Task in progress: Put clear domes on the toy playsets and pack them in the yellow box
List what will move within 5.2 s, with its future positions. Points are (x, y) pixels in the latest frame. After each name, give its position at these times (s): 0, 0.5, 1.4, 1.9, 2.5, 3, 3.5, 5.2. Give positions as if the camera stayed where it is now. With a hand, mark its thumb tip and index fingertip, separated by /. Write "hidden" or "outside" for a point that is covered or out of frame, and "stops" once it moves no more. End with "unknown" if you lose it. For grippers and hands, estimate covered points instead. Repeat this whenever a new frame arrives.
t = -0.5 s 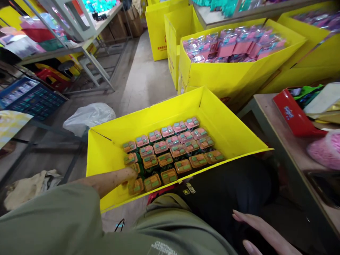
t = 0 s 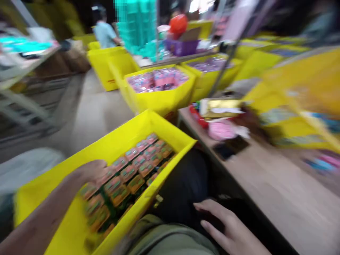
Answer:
pink and teal toy playset: hidden hidden hidden hidden (334, 217) outside (323, 213) (319, 200)
clear plastic dome: hidden hidden hidden hidden outside outside (336, 213) (331, 206)
right hand: (200, 219)/(192, 206) outside outside outside outside outside outside (336, 204)/(322, 178)

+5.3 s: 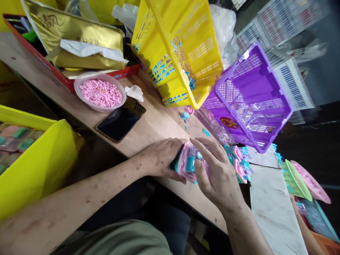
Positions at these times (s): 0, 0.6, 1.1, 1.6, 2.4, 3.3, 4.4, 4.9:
pink and teal toy playset: (188, 163) (188, 162) (186, 161) (172, 138) stops
pink and teal toy playset: hidden hidden hidden (201, 169) (196, 170) (200, 171) (208, 176) (208, 177)
clear plastic dome: (192, 159) (193, 158) (193, 161) (179, 132) stops
clear plastic dome: hidden hidden hidden hidden (240, 103) (221, 176) stops
left hand: (186, 182)/(191, 146) (185, 181)/(190, 146) (181, 180)/(190, 145) (184, 190)/(201, 167) (176, 165)/(191, 155) (194, 188)/(207, 158) (195, 191)/(208, 160) (195, 191)/(207, 161)
right hand: (194, 158)/(189, 138) (194, 157)/(188, 141) (191, 158)/(191, 135) (228, 154)/(221, 144) (229, 105)/(232, 103) (225, 181)/(227, 170) (220, 175)/(218, 156) (220, 177)/(215, 158)

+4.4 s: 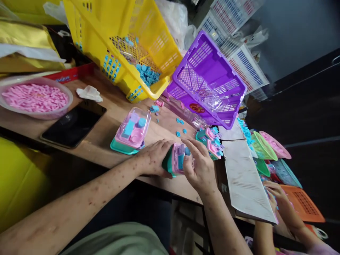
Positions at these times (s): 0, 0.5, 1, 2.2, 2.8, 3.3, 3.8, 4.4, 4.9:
pink and teal toy playset: (179, 160) (179, 160) (180, 161) (152, 137) stops
pink and teal toy playset: (212, 148) (212, 148) (212, 148) (205, 156) (191, 162) (180, 168) (182, 162) (183, 161) (185, 162)
clear plastic dome: (183, 157) (182, 157) (183, 158) (156, 130) stops
clear plastic dome: hidden hidden hidden hidden (213, 98) (240, 128) (191, 156) (188, 156) (190, 158)
left hand: (171, 178)/(178, 145) (171, 177)/(178, 147) (171, 179)/(177, 148) (167, 183)/(175, 167) unknown
right hand: (185, 155)/(180, 139) (186, 157)/(178, 142) (184, 156)/(176, 142) (205, 156)/(211, 145) (218, 91)/(219, 90) (260, 112)/(248, 108) (206, 129)/(195, 139) (197, 146)/(197, 134) (188, 151)/(185, 142)

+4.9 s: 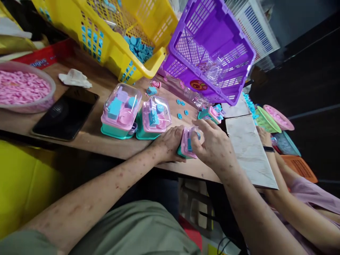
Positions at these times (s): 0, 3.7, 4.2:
pink and teal toy playset: (189, 143) (177, 124) (177, 124)
pink and teal toy playset: (211, 115) (199, 153) (195, 153)
clear plastic dome: (194, 139) (180, 119) (180, 119)
clear plastic dome: hidden (238, 67) (215, 150)
left hand: (184, 162)/(187, 129) (192, 162)/(196, 142) (194, 169)/(200, 139)
right hand: (192, 131)/(189, 123) (240, 77)/(231, 81) (228, 149)/(225, 149)

